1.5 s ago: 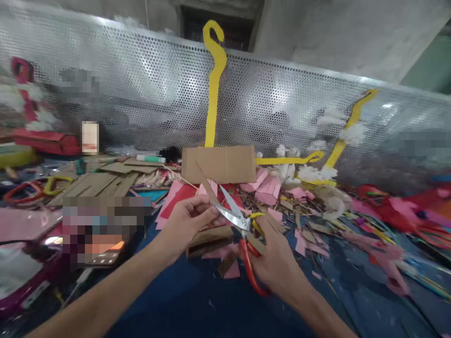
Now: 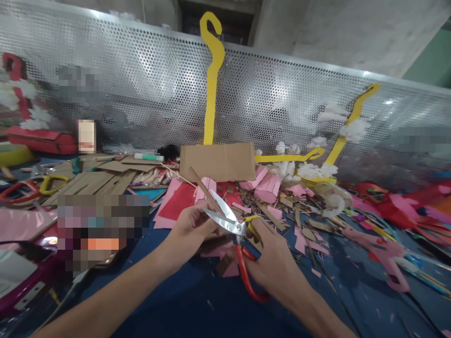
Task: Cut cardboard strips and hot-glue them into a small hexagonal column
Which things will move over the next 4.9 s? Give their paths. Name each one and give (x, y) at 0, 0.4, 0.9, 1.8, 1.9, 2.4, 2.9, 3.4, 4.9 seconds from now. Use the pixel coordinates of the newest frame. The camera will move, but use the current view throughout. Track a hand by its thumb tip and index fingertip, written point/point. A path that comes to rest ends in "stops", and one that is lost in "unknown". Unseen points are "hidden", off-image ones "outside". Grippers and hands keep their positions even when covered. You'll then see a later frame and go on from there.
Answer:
left hand: (229, 215)/(224, 223) (229, 214)/(225, 225) (225, 212)/(223, 223) (221, 210)/(218, 218) (221, 210)/(219, 218) (220, 210)/(219, 218) (221, 205)/(219, 212) (227, 214)/(224, 220) (220, 208)/(217, 220)
right hand: (240, 246)/(248, 242) (240, 246)/(251, 244) (244, 241)/(255, 246) (241, 242)/(255, 246) (243, 243)/(253, 247) (245, 240)/(259, 249) (241, 234)/(256, 237) (240, 238)/(252, 238) (246, 236)/(261, 246)

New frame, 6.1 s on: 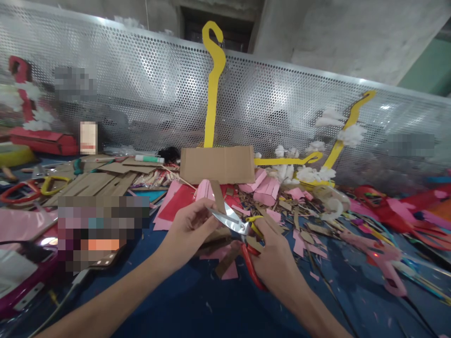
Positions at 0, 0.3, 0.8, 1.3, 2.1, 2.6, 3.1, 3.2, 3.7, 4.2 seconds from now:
scissors with red and yellow handles: (245, 230) (251, 228) (255, 211) (254, 225) (262, 225) stops
narrow cardboard strip: (219, 200) (220, 204) (237, 229) (241, 235) (243, 204) (243, 207) (245, 207) (247, 207) (250, 207) (246, 208)
small hexagonal cardboard column: (210, 242) (210, 242) (216, 236) (215, 231) (213, 220) (215, 224) (214, 223) (215, 222) (216, 224) (224, 227)
left hand: (223, 214)/(221, 216) (222, 208)/(219, 216) (229, 235)/(227, 229) (220, 239)/(218, 227) (211, 205)/(219, 209) (215, 209)/(223, 213) (218, 209)/(221, 209) (219, 209)/(222, 210) (215, 208)/(222, 213) (228, 220)/(227, 210)
right hand: (241, 239)/(251, 240) (236, 235)/(249, 236) (255, 220)/(258, 217) (250, 225)/(249, 225) (247, 217)/(247, 226) (247, 221)/(245, 224) (250, 221)/(247, 227) (250, 221)/(250, 230) (253, 219)/(253, 222) (255, 219)/(253, 221)

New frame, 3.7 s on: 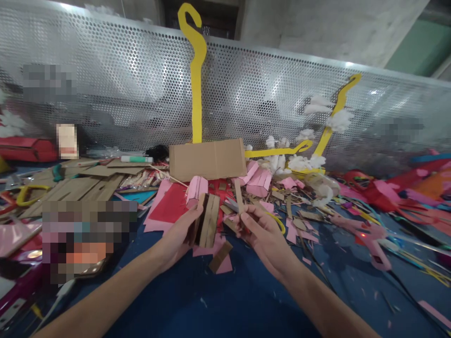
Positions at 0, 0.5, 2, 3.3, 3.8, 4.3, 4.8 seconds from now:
narrow cardboard strip: (240, 200) (236, 201) (240, 208) (222, 220) stops
small hexagonal cardboard column: (206, 221) (213, 223) (205, 228) (215, 222) stops
left hand: (205, 204)/(214, 209) (218, 215)/(218, 205) (213, 209)/(212, 210) (218, 227)/(217, 212) (217, 227)/(220, 213) (215, 221)/(219, 216) (211, 219)/(216, 216)
right hand: (242, 212)/(243, 215) (244, 212)/(244, 214) (249, 207)/(251, 226) (234, 227)/(230, 221) stops

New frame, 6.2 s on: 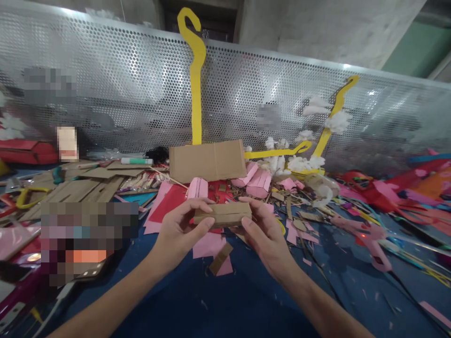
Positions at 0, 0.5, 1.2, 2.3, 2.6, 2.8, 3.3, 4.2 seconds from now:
narrow cardboard strip: (229, 208) (227, 216) (225, 213) (223, 205) (223, 206) (223, 206) (221, 204) (221, 202)
left hand: (212, 219)/(210, 215) (209, 215)/(216, 213) (214, 221)/(212, 203) stops
right hand: (245, 217)/(242, 201) (243, 216)/(240, 205) (242, 219)/(240, 204) (244, 211)/(249, 223) stops

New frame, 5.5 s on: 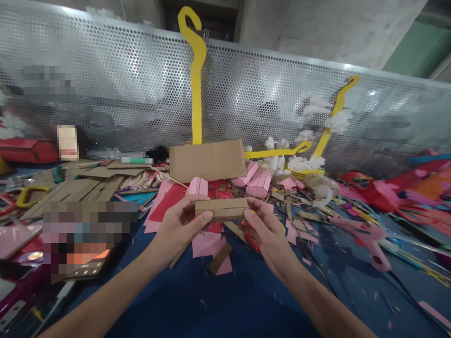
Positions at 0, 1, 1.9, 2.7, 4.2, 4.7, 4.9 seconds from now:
narrow cardboard strip: (221, 205) (226, 213) (228, 217) (222, 212) (240, 209) (234, 214) (235, 213)
small hexagonal cardboard column: (221, 213) (226, 223) (227, 226) (219, 220) (203, 216) (216, 229) (219, 230)
left hand: (215, 211)/(209, 203) (217, 218)/(215, 211) (219, 224)/(216, 211) (215, 219)/(212, 206) (203, 202)/(206, 202) (216, 235)/(217, 209) (220, 234)/(223, 209)
right hand: (247, 209)/(245, 202) (237, 218)/(236, 212) (241, 215)/(240, 217) (239, 219)/(242, 225) (239, 217)/(241, 222) (227, 228)/(223, 217) (223, 233)/(219, 218)

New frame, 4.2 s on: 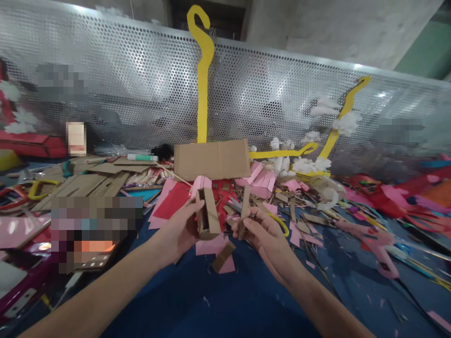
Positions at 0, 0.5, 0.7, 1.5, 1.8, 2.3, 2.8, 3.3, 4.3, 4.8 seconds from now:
narrow cardboard strip: (245, 208) (239, 213) (239, 213) (245, 216) (246, 215) (245, 216) (240, 220) stops
small hexagonal cardboard column: (207, 214) (220, 227) (223, 229) (226, 235) (226, 235) (225, 234) (223, 234) (227, 234) (221, 226) (223, 225)
left hand: (207, 200)/(210, 200) (219, 233)/(221, 208) (224, 233)/(227, 208) (225, 235)/(233, 216) (223, 241)/(232, 215) (219, 239)/(230, 214) (219, 235)/(229, 211) (225, 237)/(231, 219) (225, 224)/(227, 210) (227, 224)/(228, 211)
right hand: (244, 217)/(245, 221) (231, 227)/(227, 216) (227, 232)/(223, 217) (226, 231)/(225, 220) (226, 231)/(224, 220) (226, 230)/(224, 219) (222, 234)/(220, 219) (228, 229)/(222, 217) (238, 221)/(242, 230) (237, 221)/(239, 234)

